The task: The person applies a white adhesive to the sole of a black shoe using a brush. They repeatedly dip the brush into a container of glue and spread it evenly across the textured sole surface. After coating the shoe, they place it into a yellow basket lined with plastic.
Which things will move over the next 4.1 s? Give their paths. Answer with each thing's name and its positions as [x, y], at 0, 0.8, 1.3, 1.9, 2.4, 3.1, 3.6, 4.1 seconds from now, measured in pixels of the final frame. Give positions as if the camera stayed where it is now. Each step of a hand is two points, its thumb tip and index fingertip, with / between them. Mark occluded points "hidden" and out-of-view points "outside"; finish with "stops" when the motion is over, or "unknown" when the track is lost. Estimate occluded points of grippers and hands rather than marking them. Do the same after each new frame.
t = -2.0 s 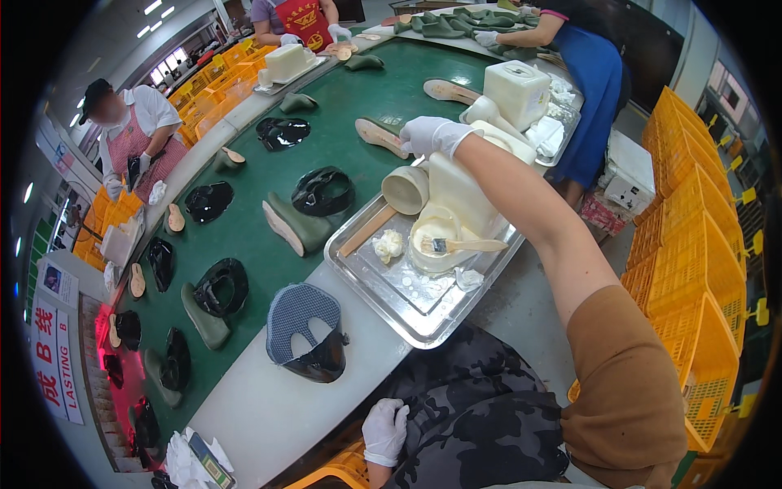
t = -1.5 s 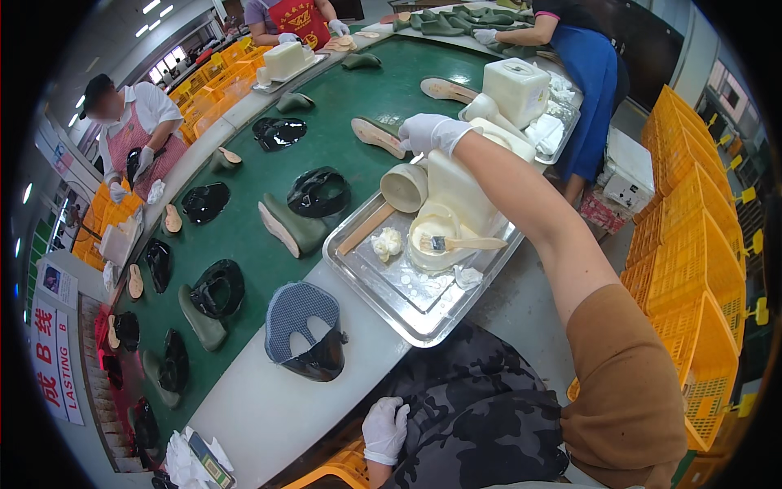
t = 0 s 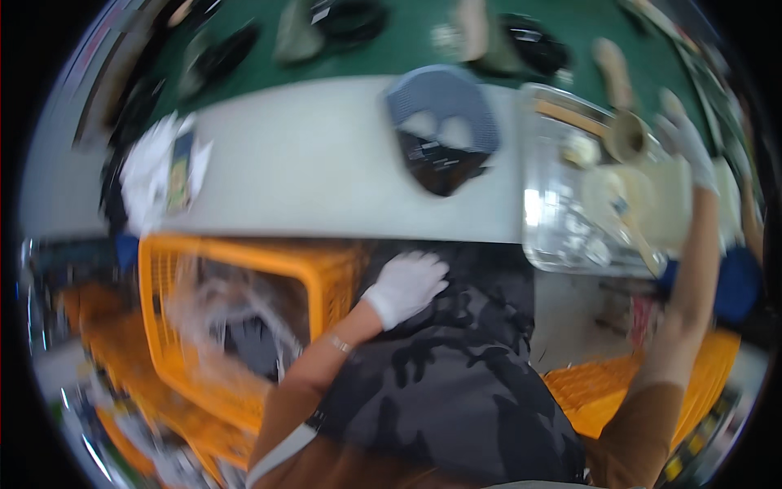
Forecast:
right hand: [654, 111]/[657, 120] [664, 116]/[662, 117] [651, 113]/[651, 118] [652, 115]/[652, 120] [651, 114]/[652, 120] [651, 114]/[651, 119] [663, 99]/[659, 96] [539, 215]/[514, 200]

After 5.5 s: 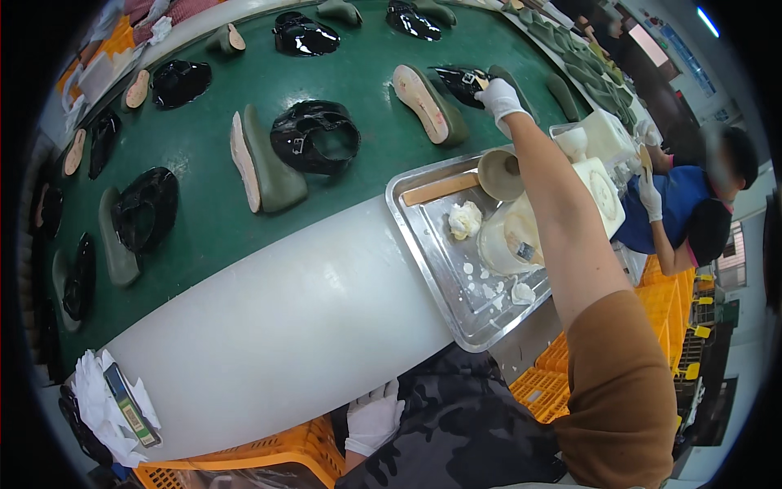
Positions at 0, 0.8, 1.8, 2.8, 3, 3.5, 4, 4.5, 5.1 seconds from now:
black glossy shoe upper with mesh lining: [462, 83] [423, 165] stops
stack of black shoe uppers: hidden hidden [294, 477] [293, 481] [294, 477] [300, 475] [298, 469] [295, 473] outside
left hand: [400, 403]/[392, 379] [405, 421]/[396, 399] [269, 460]/[262, 464] [261, 465]/[264, 465] [248, 465]/[259, 466] [262, 478]/[238, 487] [259, 477]/[250, 488] [255, 482]/[247, 488] outside
right hand: [479, 96]/[489, 92] [276, 369]/[250, 354] [276, 344]/[249, 341] stops

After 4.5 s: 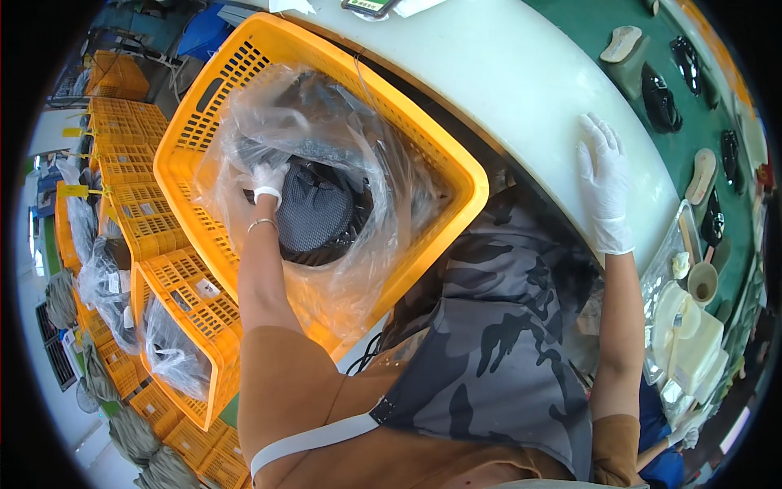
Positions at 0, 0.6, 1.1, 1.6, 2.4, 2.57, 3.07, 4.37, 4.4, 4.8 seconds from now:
stack of black shoe uppers: [315, 208] [312, 136] [517, 43] [523, 48] stops
stack of black shoe uppers: hidden [438, 201] [438, 201] [438, 201] [336, 139] [461, 133] [586, 123] [637, 215] [635, 216] [631, 236]
left hand: [288, 167]/[270, 162] [229, 175]/[229, 125] [473, 51]/[519, 45] [335, 125]/[329, 102] [335, 206]/[318, 148] [519, 246]/[520, 202] [593, 264]/[621, 223] [554, 226]/[571, 180] [564, 240]/[581, 184] [641, 230]/[643, 220]
right hand: [586, 145]/[585, 119] [580, 144]/[583, 119] [583, 144]/[587, 127] [550, 161]/[582, 114] [573, 147]/[584, 120] [569, 265]/[586, 156] [639, 255]/[669, 180] [651, 280]/[653, 273] [648, 279]/[649, 274] [622, 295]/[612, 284]

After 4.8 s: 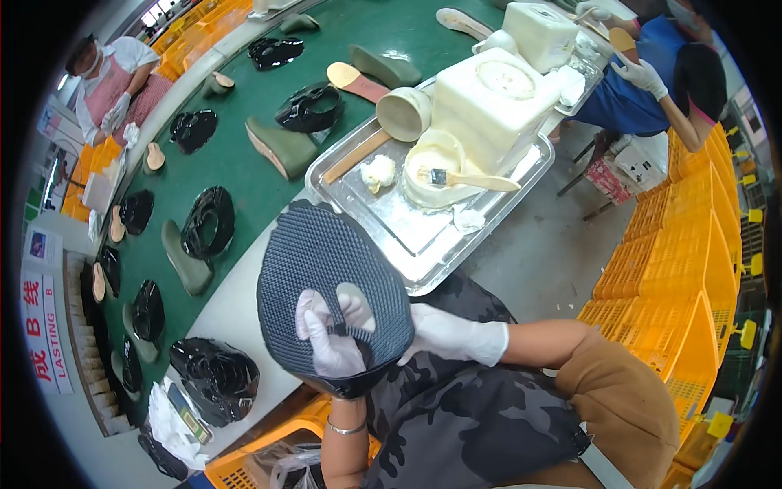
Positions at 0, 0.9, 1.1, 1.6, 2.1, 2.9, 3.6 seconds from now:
stack of black shoe uppers: [332, 297] [364, 314] [370, 296] [412, 294] [417, 299] [406, 295] [383, 302]
wooden-handled glue brush: [470, 180] [459, 160] [451, 161] [459, 154] [463, 155] [437, 157] [424, 164]
left hand: [311, 314]/[311, 292] [283, 313]/[329, 302] [292, 280]/[354, 281] [343, 251]/[410, 255] [347, 255]/[412, 272] [338, 259]/[395, 281] [312, 286]/[356, 285]
right hand: [391, 309]/[378, 324] [455, 168]/[446, 150] [443, 169]/[437, 151] [462, 152]/[455, 132] [437, 178]/[420, 156] [426, 162]/[422, 150] [423, 151]/[423, 133]

